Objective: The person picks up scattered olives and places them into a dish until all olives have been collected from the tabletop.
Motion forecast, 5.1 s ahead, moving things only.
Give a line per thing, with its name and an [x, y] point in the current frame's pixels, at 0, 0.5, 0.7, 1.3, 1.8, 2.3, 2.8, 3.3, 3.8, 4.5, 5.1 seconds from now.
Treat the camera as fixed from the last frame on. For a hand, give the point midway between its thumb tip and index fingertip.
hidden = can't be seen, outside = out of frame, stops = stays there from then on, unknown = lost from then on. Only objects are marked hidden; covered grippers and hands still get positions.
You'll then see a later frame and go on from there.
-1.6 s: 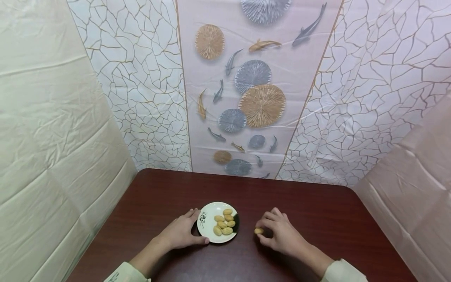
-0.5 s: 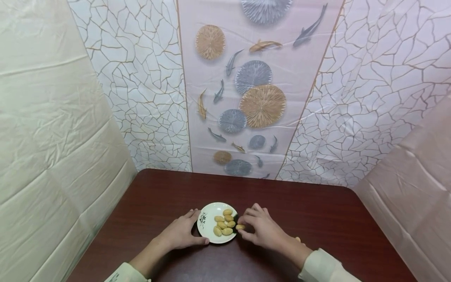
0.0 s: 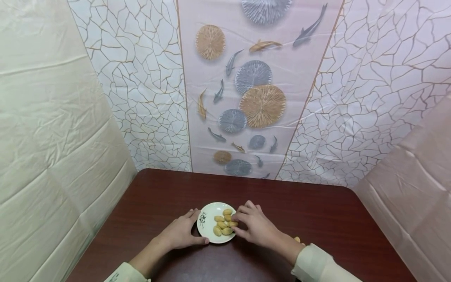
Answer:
yellow-green olive: [233, 224] [229, 222] [228, 222] [221, 222] [216, 221] [211, 222] stops
right hand: [236, 224] [231, 223] [229, 222] [224, 223] [219, 222] [214, 222] [214, 221] [215, 221] [214, 219] [224, 222] [239, 225]

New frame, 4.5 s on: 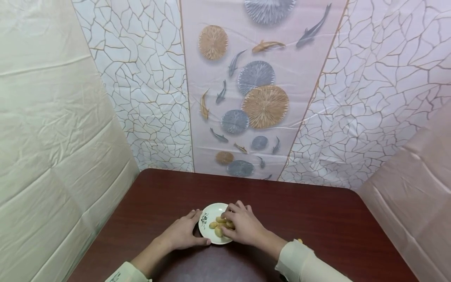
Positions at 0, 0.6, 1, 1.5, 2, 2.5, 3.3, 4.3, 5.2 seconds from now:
yellow-green olive: [300, 241] [300, 241] [300, 241] hidden hidden hidden [300, 242] [295, 239] [275, 227]
right hand: [226, 223] [241, 226] [252, 228] [263, 231] [273, 232] [284, 233] [297, 241] [295, 239] [275, 226]

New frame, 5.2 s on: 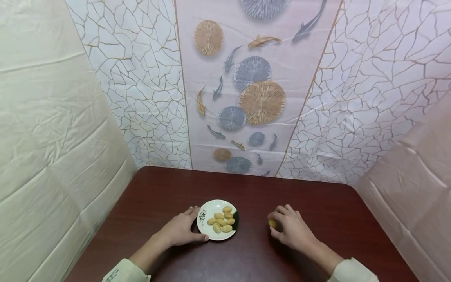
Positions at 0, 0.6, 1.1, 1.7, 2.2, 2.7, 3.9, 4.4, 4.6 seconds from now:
yellow-green olive: [272, 223] [261, 219] [250, 213] [236, 208] [227, 208] [222, 208] [218, 210] stops
right hand: [273, 222] [262, 218] [251, 213] [239, 208] [230, 208] [225, 209] stops

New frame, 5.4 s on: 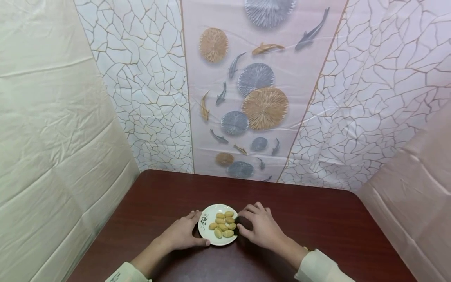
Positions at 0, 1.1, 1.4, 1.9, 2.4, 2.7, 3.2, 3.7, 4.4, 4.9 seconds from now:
yellow-green olive: [305, 248] [305, 248] [305, 248] [305, 248] [305, 248] [305, 251] [304, 251] [300, 249] [279, 239] [264, 232]
right hand: [242, 220] [271, 231] [278, 234] [290, 237] [297, 245] [301, 249] [303, 251] [298, 249] [280, 238] [266, 232]

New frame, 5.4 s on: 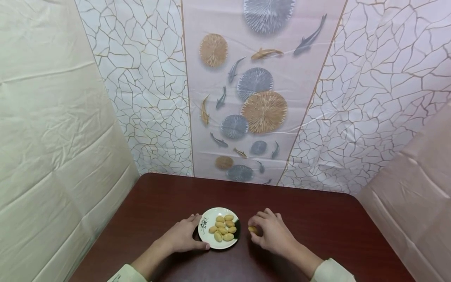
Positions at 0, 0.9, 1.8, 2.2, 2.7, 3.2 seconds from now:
yellow-green olive: [252, 230] [236, 224] [220, 221] [214, 221] [210, 222] [210, 222]
right hand: [254, 229] [239, 224] [223, 221] [217, 221] [214, 221] [213, 221]

